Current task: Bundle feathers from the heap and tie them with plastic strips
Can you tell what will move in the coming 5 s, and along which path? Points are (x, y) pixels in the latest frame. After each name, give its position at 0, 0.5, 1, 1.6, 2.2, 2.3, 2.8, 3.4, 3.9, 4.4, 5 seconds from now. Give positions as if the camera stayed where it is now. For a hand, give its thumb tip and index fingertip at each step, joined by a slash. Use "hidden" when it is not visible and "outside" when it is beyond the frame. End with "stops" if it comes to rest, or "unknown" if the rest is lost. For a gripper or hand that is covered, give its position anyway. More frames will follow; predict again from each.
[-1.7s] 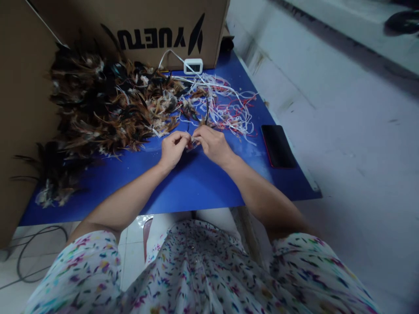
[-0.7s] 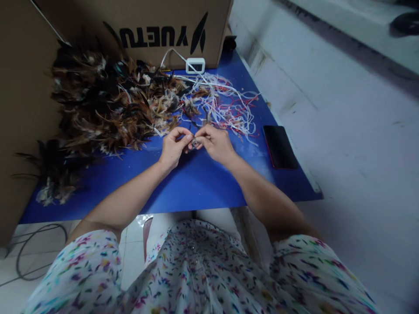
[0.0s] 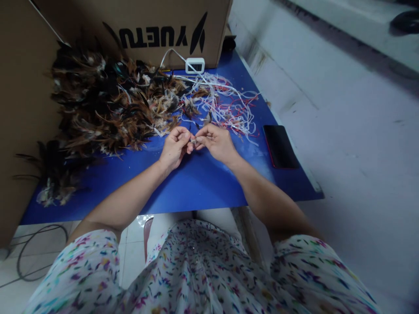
dark feather bundle with white strip: (196, 136) (197, 130) (197, 129) (195, 130) (193, 131) (192, 131) stops
left hand: (194, 130)/(186, 134) (198, 136)/(191, 138) (202, 139)/(191, 139) (203, 142)/(194, 142) (205, 145)/(196, 145) (205, 145)/(196, 145) (202, 145)/(196, 147) (201, 140)/(194, 143) (200, 142)/(195, 144) (200, 142)/(195, 145) (198, 137)/(191, 141)
right hand: (194, 138)/(196, 138) (202, 139)/(196, 143) (199, 141)/(196, 141) (201, 141)/(201, 139) (202, 142)/(197, 144) (201, 142)/(196, 144) (198, 143)/(193, 144) (202, 138)/(196, 137) (200, 144)/(193, 143) (198, 143)/(196, 145) (199, 140)/(196, 144)

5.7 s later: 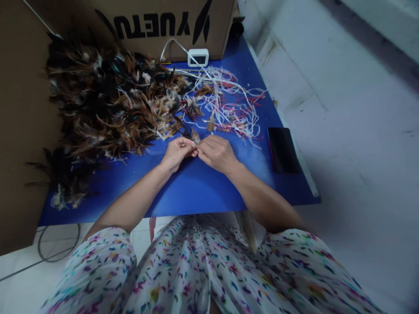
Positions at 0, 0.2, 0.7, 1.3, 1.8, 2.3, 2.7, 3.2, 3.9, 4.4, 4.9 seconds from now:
dark feather bundle with white strip: (193, 137) (193, 136) (193, 137) (193, 134) (195, 132) stops
right hand: (198, 148)/(198, 151) (197, 148)/(197, 151) (199, 147)/(196, 144) (196, 145)/(201, 141) (195, 140)/(201, 138) (196, 142)/(204, 137) (198, 141)/(206, 138) (198, 141)/(206, 135) (198, 142)/(198, 136) (197, 142)/(200, 138) (198, 142)/(202, 140)

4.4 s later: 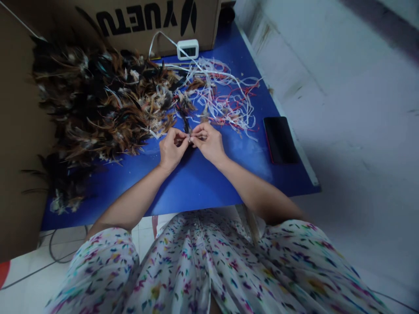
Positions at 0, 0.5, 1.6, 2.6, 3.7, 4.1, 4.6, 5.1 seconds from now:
dark feather bundle with white strip: (187, 125) (188, 126) (190, 127) (193, 127) (189, 122) (182, 117) (113, 148) (72, 180)
left hand: (187, 138)/(183, 137) (188, 138)/(184, 137) (183, 137)/(180, 136) (182, 138)/(177, 137) (192, 140)/(188, 147) (182, 132)/(178, 137) (116, 166)/(116, 171) (84, 195)/(84, 195)
right hand: (190, 138)/(194, 134) (192, 138)/(196, 136) (195, 139)/(198, 135) (198, 141)/(199, 137) (193, 141)/(195, 139) (202, 131)/(203, 126) (200, 138)/(198, 133) (199, 141)/(195, 138)

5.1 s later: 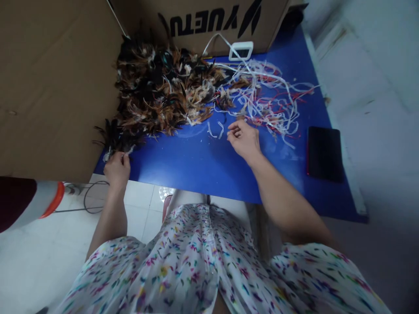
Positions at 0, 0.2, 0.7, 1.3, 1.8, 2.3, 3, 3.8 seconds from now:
brown feather bundle with white strip: hidden hidden hidden (177, 104) (177, 104) (176, 102) (221, 112) (221, 115)
left hand: (126, 155)/(125, 156) (125, 157)/(123, 158) (121, 159)/(109, 152) (152, 138)/(155, 135) (188, 116)/(184, 120) (184, 112)/(183, 115) (228, 121)/(219, 128) (228, 127)/(220, 133)
right hand: (230, 134)/(228, 130) (230, 134)/(227, 131) (229, 135)/(225, 134) (227, 138)/(223, 137) (226, 139)/(224, 139) (226, 139)/(224, 139) (228, 126)/(231, 125) (229, 133)/(229, 132)

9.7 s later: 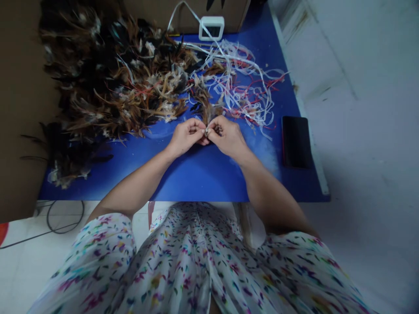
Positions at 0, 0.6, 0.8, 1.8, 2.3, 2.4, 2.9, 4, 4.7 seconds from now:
brown feather bundle with white strip: (208, 109) (207, 108) (211, 109) (218, 108) (218, 107) (218, 107) (220, 107) stops

